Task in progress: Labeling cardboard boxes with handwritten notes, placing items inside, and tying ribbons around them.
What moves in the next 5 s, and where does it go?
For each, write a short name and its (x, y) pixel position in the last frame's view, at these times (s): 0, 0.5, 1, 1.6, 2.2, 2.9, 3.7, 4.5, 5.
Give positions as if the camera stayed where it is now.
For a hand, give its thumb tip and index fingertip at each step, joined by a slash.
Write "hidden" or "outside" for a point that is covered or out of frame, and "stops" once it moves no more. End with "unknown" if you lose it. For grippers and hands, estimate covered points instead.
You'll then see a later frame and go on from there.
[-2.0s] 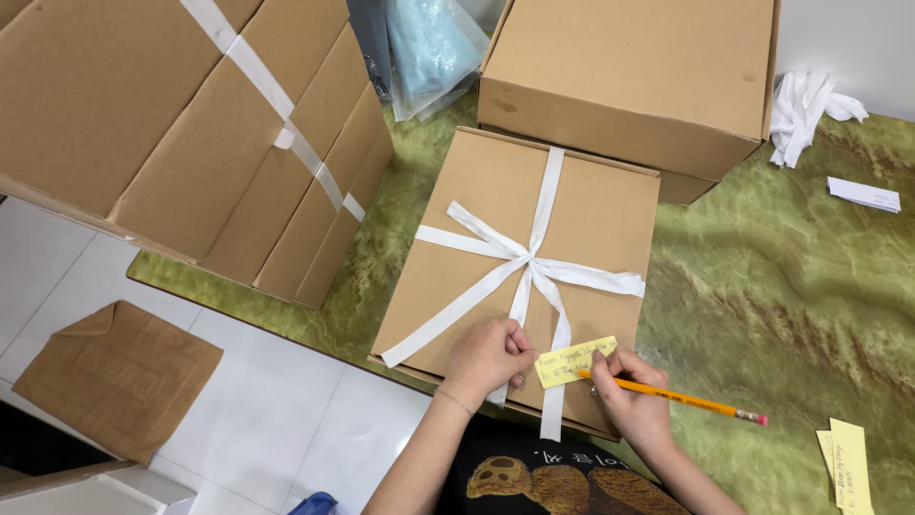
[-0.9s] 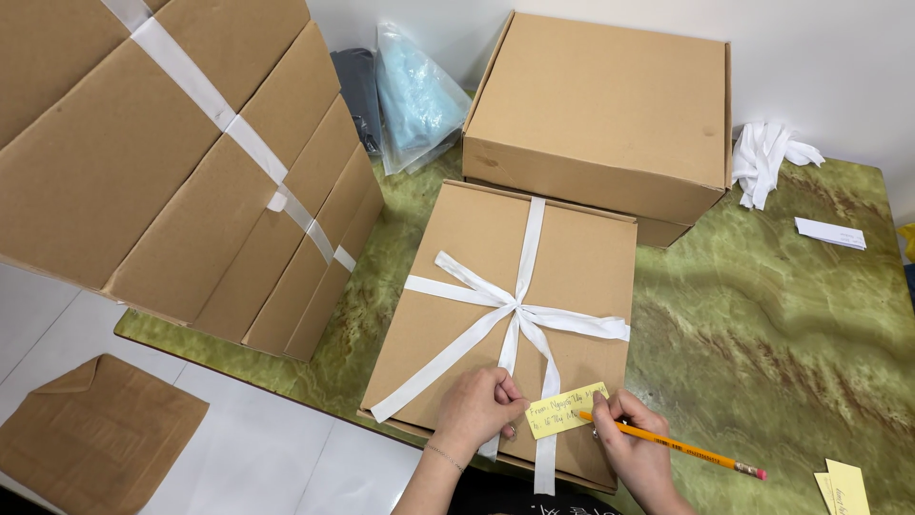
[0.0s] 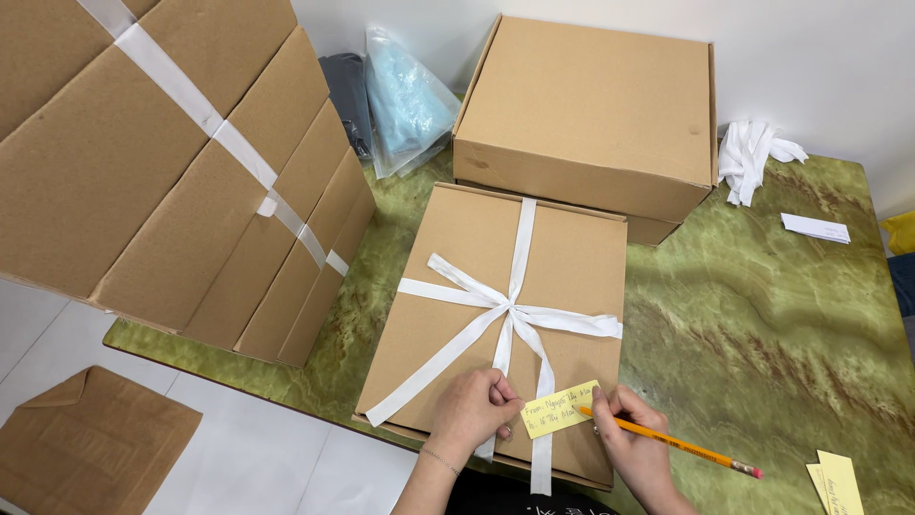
yellow handwritten note: (560, 408) (562, 408) (562, 409) (564, 408) (566, 409) (571, 280) (567, 280) (523, 298) (514, 305)
orange pencil: (668, 439) (681, 436) (683, 438) (725, 426) (660, 376) (657, 364) stops
left hand: (514, 404)/(510, 408) (516, 403)/(510, 408) (515, 404)/(509, 409) (520, 403)/(510, 410) (539, 419)/(525, 415) (505, 375)/(494, 368) (532, 387)/(493, 402) (516, 319)/(511, 320) (501, 336)/(485, 319)
right hand: (595, 394)/(616, 429) (611, 406)/(632, 427) (613, 396)/(635, 428) (653, 372)/(665, 403) (655, 377)/(669, 370) (593, 265)/(593, 269) (585, 266)/(586, 272) (549, 271)/(542, 289) (542, 293)/(544, 287)

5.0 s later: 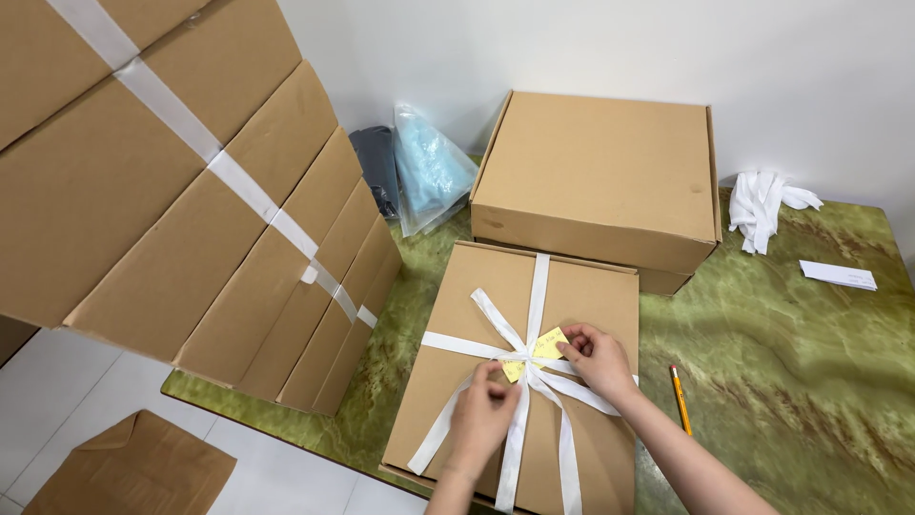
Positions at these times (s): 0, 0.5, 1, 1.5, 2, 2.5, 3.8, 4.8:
cardboard box tied with white ribbon: (523, 372) (528, 374) (535, 392) (605, 482) hidden hidden outside outside
left hand: (519, 388)/(504, 371) (394, 438)/(390, 437) (419, 484)/(425, 479) outside unknown
right hand: (560, 344)/(562, 337) (663, 402)/(666, 392) (649, 465)/(638, 469) outside outside unknown

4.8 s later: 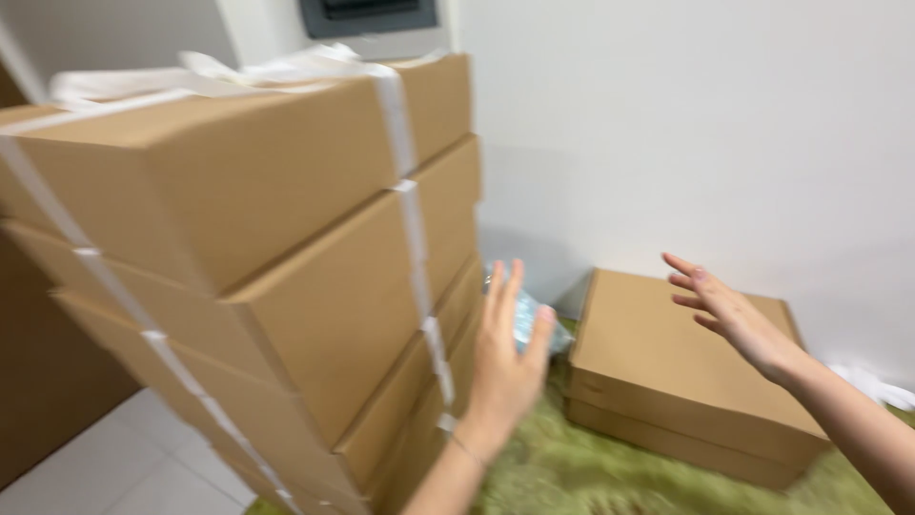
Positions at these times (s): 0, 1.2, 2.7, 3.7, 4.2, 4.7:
plain cardboard box with smudges: (689, 360) (709, 361) outside outside outside outside
left hand: (543, 316)/(519, 270) (580, 353)/(577, 366) outside (563, 402)/(553, 387) outside outside
right hand: (698, 269)/(668, 257) (835, 408)/(833, 420) outside outside outside (532, 501)/(536, 479)

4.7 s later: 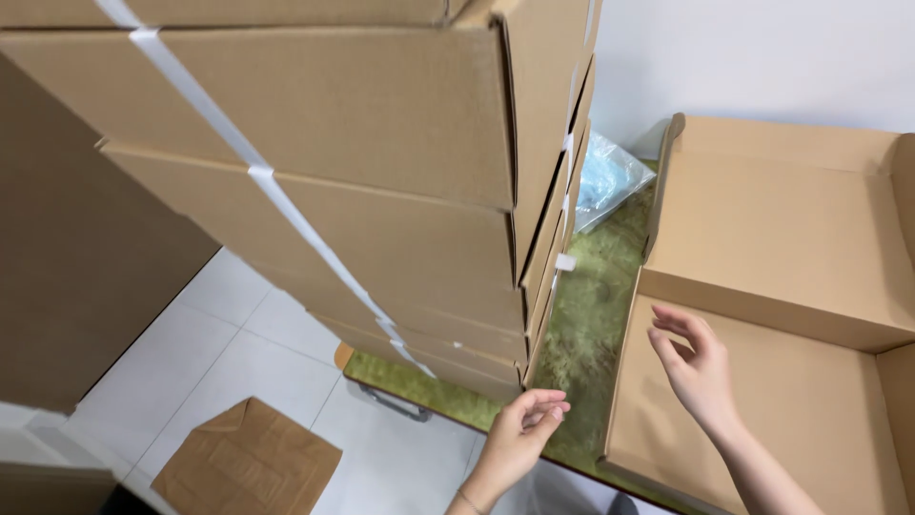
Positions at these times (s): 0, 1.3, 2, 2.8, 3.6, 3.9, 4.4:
light blue garment in clear bag: (606, 177) (603, 175) (875, 213) outside outside outside (804, 338)
left hand: (560, 411)/(566, 399) (630, 308)/(632, 300) (619, 252)/(615, 243) (710, 321)/(707, 336) (738, 344)/(725, 372) (707, 298)/(713, 300) (683, 259)/(684, 245)
right hand: (655, 331)/(656, 311) (599, 104)/(597, 104) outside/(894, 96) outside outside outside outside

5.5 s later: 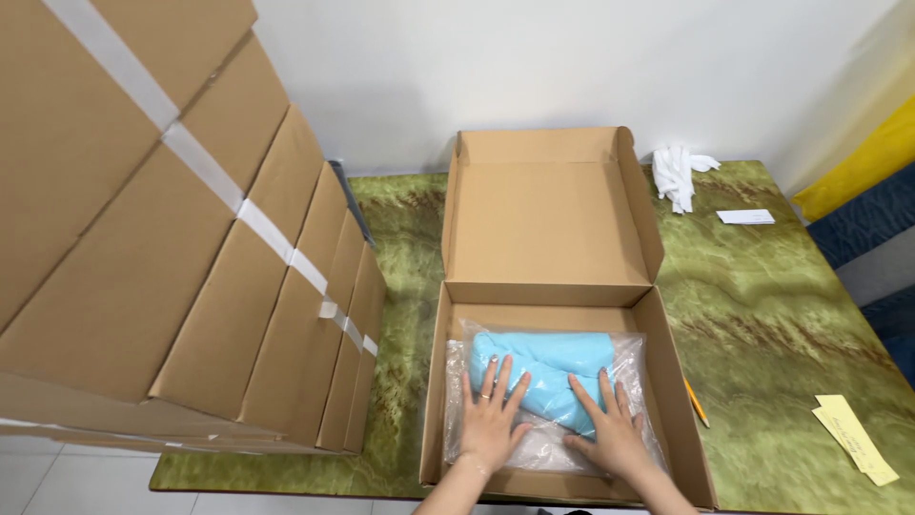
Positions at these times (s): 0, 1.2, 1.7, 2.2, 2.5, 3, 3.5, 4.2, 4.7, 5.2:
plain cardboard box with smudges: (555, 329) (547, 325) (569, 379) (561, 412) (552, 419) (570, 422) (571, 307) (552, 301) (578, 369) (535, 363)
left hand: (538, 423)/(530, 368) (430, 294)/(437, 257) (411, 351)/(427, 335) unknown
right hand: (566, 436)/(572, 378) (667, 372)/(669, 366) (698, 382)/(689, 374) (735, 479)/(717, 488) (686, 499)/(688, 503) (843, 501)/(786, 483) (752, 308)/(750, 291) (771, 272)/(736, 238) (772, 406)/(793, 360) (684, 460)/(671, 452)

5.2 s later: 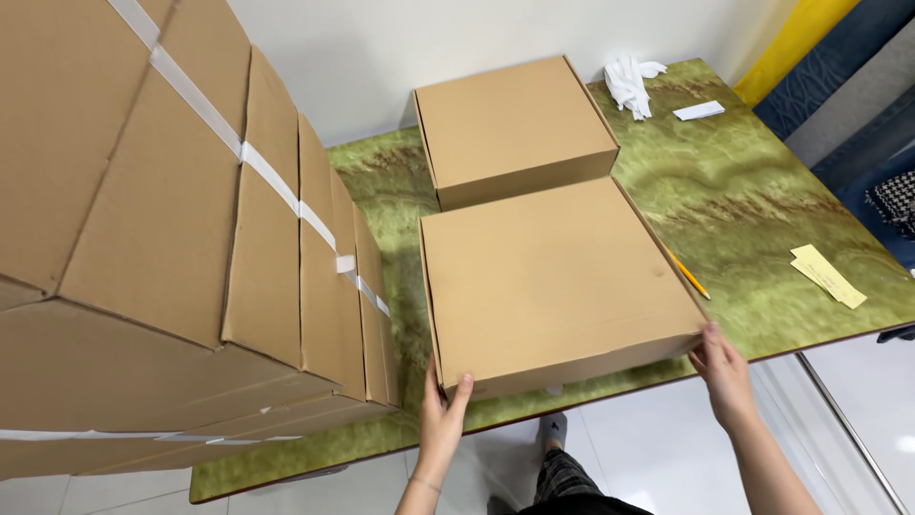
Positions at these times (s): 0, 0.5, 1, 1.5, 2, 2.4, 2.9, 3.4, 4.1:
plain cardboard box with smudges: (550, 286) (544, 286) (512, 270) stops
long white ribbon: hidden hidden hidden (623, 84) (615, 111) (662, 200) (651, 344) (791, 409) outside
left hand: (466, 378)/(433, 353) (471, 337)/(437, 307) (582, 214)/(571, 199) (582, 210)/(571, 205) (605, 210)/(554, 193) (619, 178)/(646, 191) (558, 307)/(582, 334) (605, 315)/(627, 334) outside
right hand: (710, 328)/(693, 328) (698, 319)/(690, 316) (698, 150)/(690, 154) (617, 109)/(622, 93) (637, 133)/(627, 129) (690, 237)/(682, 196) (692, 302)/(657, 316) outside outside

